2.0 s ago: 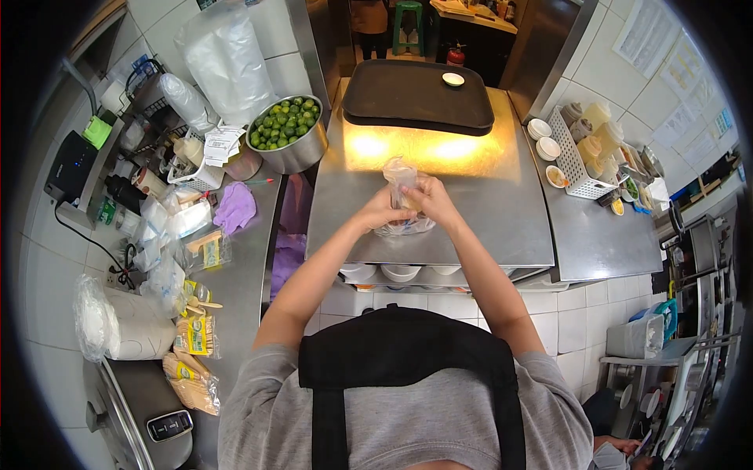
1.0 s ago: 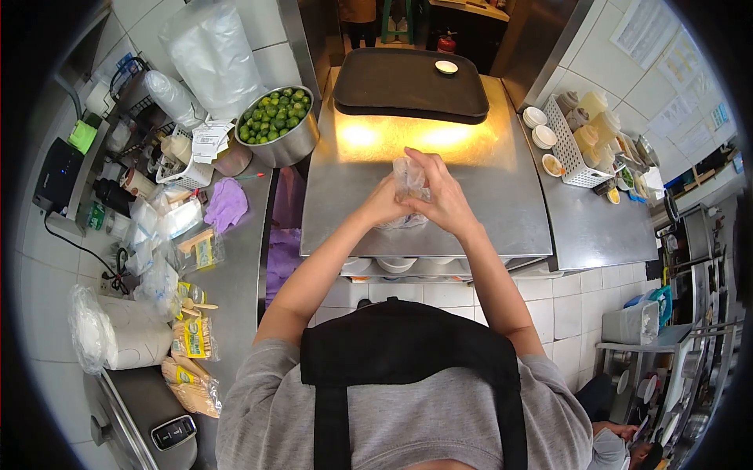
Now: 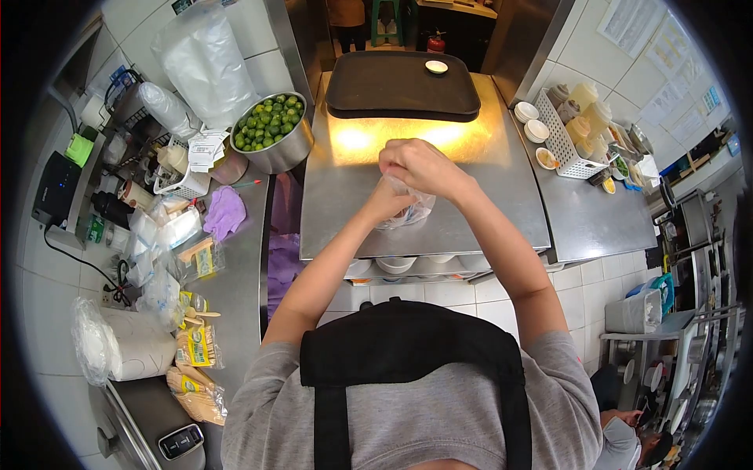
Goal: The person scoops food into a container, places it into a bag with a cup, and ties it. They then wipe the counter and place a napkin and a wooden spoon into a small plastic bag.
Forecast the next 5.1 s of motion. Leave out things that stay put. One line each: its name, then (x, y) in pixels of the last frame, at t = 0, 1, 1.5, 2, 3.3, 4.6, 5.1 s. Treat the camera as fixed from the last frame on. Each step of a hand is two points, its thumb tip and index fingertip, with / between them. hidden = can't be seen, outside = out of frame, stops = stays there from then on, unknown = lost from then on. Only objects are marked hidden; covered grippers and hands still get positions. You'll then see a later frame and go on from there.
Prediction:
clear plastic bag of sauce cups: (412, 208) (422, 206) (426, 129) (446, 169) (391, 178) (394, 186) (405, 183)
left hand: (420, 196)/(419, 180) (417, 187)/(423, 178) (412, 87)/(382, 92) (433, 135)/(423, 127) (375, 143)/(369, 136) (399, 165)/(398, 163) (409, 167)/(406, 162)
right hand: (391, 175)/(388, 166) (430, 167)/(427, 161) (418, 162)/(471, 134) (435, 183)/(406, 169) (420, 178)/(402, 171) (409, 153)/(402, 153) (424, 161)/(420, 155)

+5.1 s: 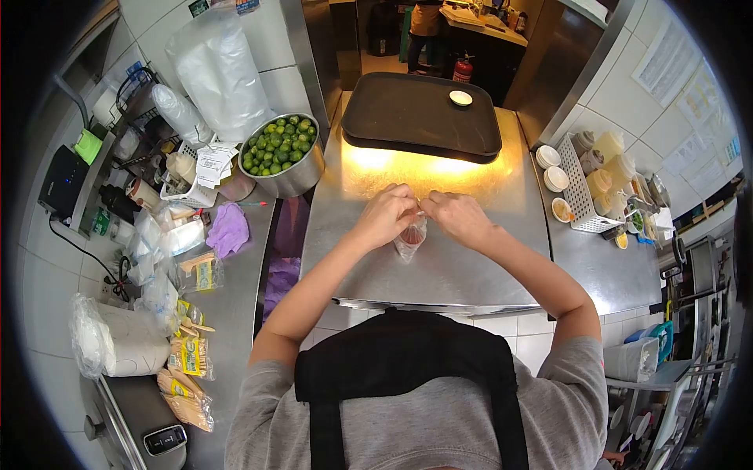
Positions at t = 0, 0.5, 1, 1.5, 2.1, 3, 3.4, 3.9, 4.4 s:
clear plastic bag of sauce cups: (411, 235) (416, 258) (432, 179) (406, 187) (392, 235) (377, 230) (377, 230) (378, 237) (380, 255)
left hand: (416, 218)/(415, 212) (427, 216)/(428, 205) (409, 169)/(401, 173) (408, 159)/(402, 160) (399, 207)/(392, 205) (375, 201)/(374, 196) (369, 205)/(368, 203) (368, 216)/(367, 214) (373, 233)/(371, 229)
right hand: (433, 214)/(430, 206) (438, 202)/(429, 207) (400, 174)/(395, 176) (412, 173)/(414, 171) (404, 204)/(407, 213) (382, 205)/(384, 198) (382, 203)/(381, 198) (378, 211)/(377, 206) (377, 219)/(379, 215)

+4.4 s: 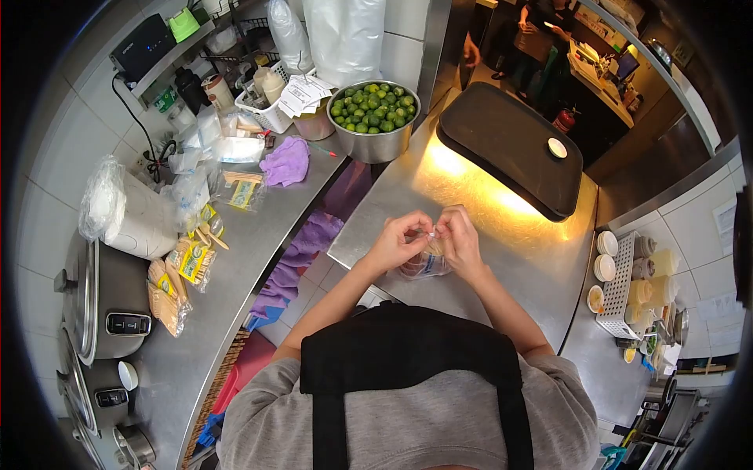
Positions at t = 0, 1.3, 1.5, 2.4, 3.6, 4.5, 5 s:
clear plastic bag of sauce cups: (425, 260) (330, 326) (297, 321) (147, 377) stops
purple cloth: (285, 161) (285, 161) (285, 161) (285, 161) (287, 147) (174, 391) (141, 403)
left hand: (429, 236)/(429, 232) (321, 306)/(317, 295) (274, 303)/(271, 292) (132, 380)/(131, 383) (205, 406)/(203, 407) (220, 469)/(219, 469) (198, 468)/(196, 468)
right hand: (440, 225)/(443, 222) (319, 276)/(329, 290) (270, 274)/(282, 284) (315, 150)/(322, 134) (293, 145)/(288, 136) (194, 399)/(178, 396) (152, 415)/(139, 404)

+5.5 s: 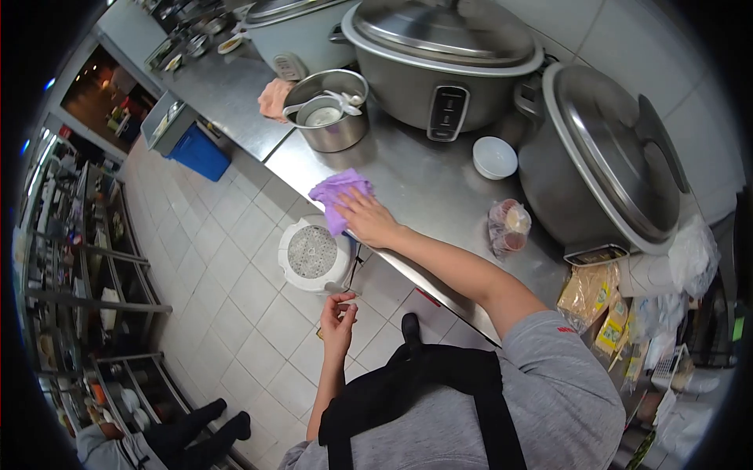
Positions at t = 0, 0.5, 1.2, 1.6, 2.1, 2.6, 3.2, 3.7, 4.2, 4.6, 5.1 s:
purple cloth: (341, 197) (458, 288) (635, 421) (630, 419) (632, 421) (632, 421) (632, 421) (632, 421) (632, 421) (634, 418) (651, 425)
small clear plastic bag: hidden hidden hidden hidden hidden (651, 323) (660, 350) (652, 382) (645, 380) (646, 377) (641, 389)
left hand: (354, 305)/(348, 298) (471, 299)/(468, 293) (598, 396)/(601, 392) (597, 384)/(600, 380) (612, 372)/(615, 367) (622, 370)/(625, 366) (640, 381)/(649, 370) (642, 358)/(653, 337) (648, 367)/(646, 366) (653, 357)/(647, 360) (654, 369)/(652, 362)
right hand: (353, 215)/(342, 197) (462, 314)/(454, 302) (627, 423)/(637, 421) (626, 423)/(628, 421) (647, 364)/(646, 366) (648, 333)/(648, 333) (661, 365)/(661, 362) (656, 409)/(657, 403) (640, 403)/(645, 397) (631, 412)/(632, 413) (651, 385)/(652, 383)

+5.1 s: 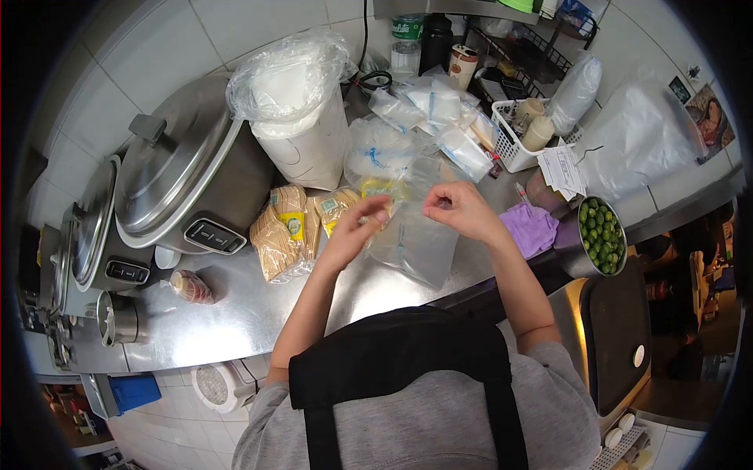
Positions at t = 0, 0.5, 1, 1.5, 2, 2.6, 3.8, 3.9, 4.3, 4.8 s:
small clear plastic bag: (413, 239) (406, 236) (407, 189) (332, 233) (251, 249) (323, 249) (312, 279) (304, 288) (308, 293) (308, 293)
small clear plastic bag: hidden hidden hidden (384, 211) (463, 80) (430, 97) hidden hidden hidden hidden
left hand: (384, 210)/(388, 203) (374, 229)/(360, 206) (362, 173)/(378, 160) (293, 269)/(302, 228) (262, 304)/(256, 277) (354, 300)/(349, 274) (333, 316)/(322, 301) (333, 325)/(322, 312) (327, 349)/(314, 338) (326, 344)/(313, 331)
right hand: (425, 216)/(430, 211) (430, 198)/(445, 210) (444, 184)/(446, 171) (409, 227)/(405, 207) (472, 85)/(476, 74) (407, 136)/(413, 135) (291, 71)/(282, 65) (290, 73)/(276, 65) (289, 72)/(278, 60) (291, 75)/(282, 70)

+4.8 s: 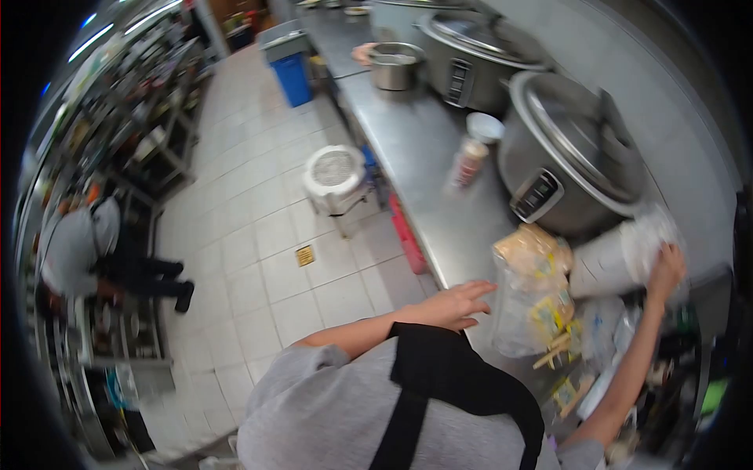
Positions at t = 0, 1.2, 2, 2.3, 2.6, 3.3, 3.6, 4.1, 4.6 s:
small clear plastic bag: (527, 305) (549, 327) (487, 270) (480, 277) (474, 283) (477, 280) (471, 272) stops
white paper napkin: hidden (527, 343) (470, 261) (474, 260) (479, 267) stops
wooden spoon: (551, 354) (551, 354) (551, 354) (551, 354) (551, 354) (554, 363) (542, 364) (518, 349) (519, 339)
left hand: (472, 323)/(486, 311) (522, 348)/(548, 348) (480, 343)/(514, 333) (463, 268)/(472, 261) (465, 268)/(477, 258) (530, 321)/(543, 312) (549, 347)/(548, 353) (536, 342)/(541, 342) (536, 329)/(541, 329)
right hand: (662, 252)/(665, 243) (525, 363)/(536, 344) (478, 267)/(477, 263) (479, 271)/(474, 261) (495, 311)/(506, 294) (552, 361)/(552, 369) (548, 371)/(544, 373) (564, 406)/(571, 401) (573, 404)/(572, 407)

